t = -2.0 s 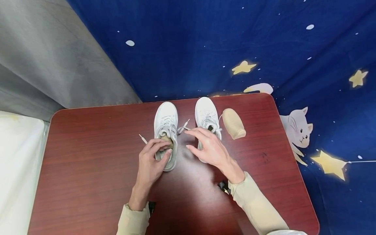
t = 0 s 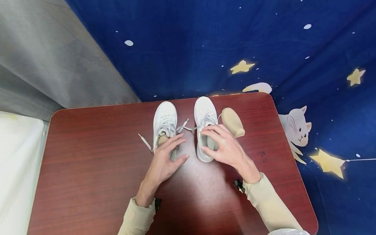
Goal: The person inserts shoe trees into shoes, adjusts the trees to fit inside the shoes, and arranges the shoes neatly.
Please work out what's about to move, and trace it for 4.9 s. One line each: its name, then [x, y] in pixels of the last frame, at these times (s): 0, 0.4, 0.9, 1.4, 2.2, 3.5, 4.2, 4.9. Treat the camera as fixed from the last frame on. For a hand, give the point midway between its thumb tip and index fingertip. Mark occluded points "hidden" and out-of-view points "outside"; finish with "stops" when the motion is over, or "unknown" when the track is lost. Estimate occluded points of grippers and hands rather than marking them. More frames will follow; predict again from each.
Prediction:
left hand: [184, 148] [186, 148] [188, 148] [190, 147] [197, 150] stops
right hand: [198, 140] [202, 142] [209, 140] [211, 139] [215, 138] [221, 137] [223, 137] [225, 136]

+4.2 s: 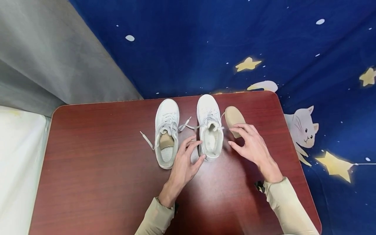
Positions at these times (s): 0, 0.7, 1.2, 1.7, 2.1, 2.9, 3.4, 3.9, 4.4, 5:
right hand: [227, 137] [229, 136] [233, 133] [235, 133] [237, 131] stops

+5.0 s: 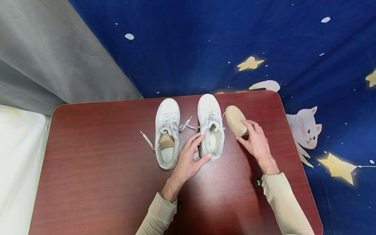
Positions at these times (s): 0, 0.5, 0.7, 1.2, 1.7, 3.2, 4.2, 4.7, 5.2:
beige foam shoe tree: [237, 121] [236, 120] [236, 120] [236, 122] [238, 122] [238, 128] [238, 131] [239, 133] [241, 135]
right hand: [237, 130] [237, 129] [237, 129] [237, 130] [238, 131] [238, 134] [238, 138] [238, 140] [241, 141]

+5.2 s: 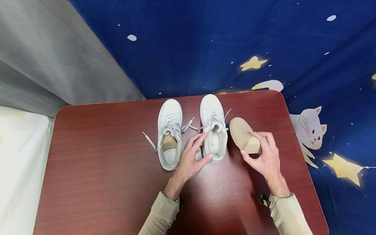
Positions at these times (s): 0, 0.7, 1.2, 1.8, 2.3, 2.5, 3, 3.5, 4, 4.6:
beige foam shoe tree: [244, 136] [243, 140] [243, 143] [241, 146] [239, 148] [238, 149] [235, 151] [231, 151] [230, 150] [228, 149]
right hand: [244, 142] [245, 146] [244, 149] [243, 152] [241, 154] [239, 154] [237, 156] [232, 156] [231, 153] [227, 153]

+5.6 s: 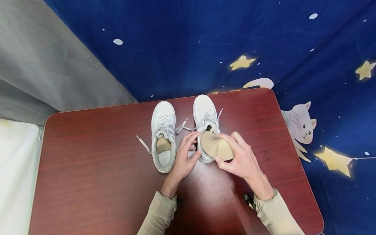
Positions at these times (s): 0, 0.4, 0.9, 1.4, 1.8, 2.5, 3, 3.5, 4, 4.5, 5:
beige foam shoe tree: [217, 146] [217, 145] [215, 144] [215, 143] [214, 142] [212, 142] [212, 141] [212, 140] stops
right hand: [214, 148] [213, 147] [212, 147] [213, 146] [211, 145] [211, 143] [209, 143] [209, 142] [208, 141] [206, 140] [205, 139]

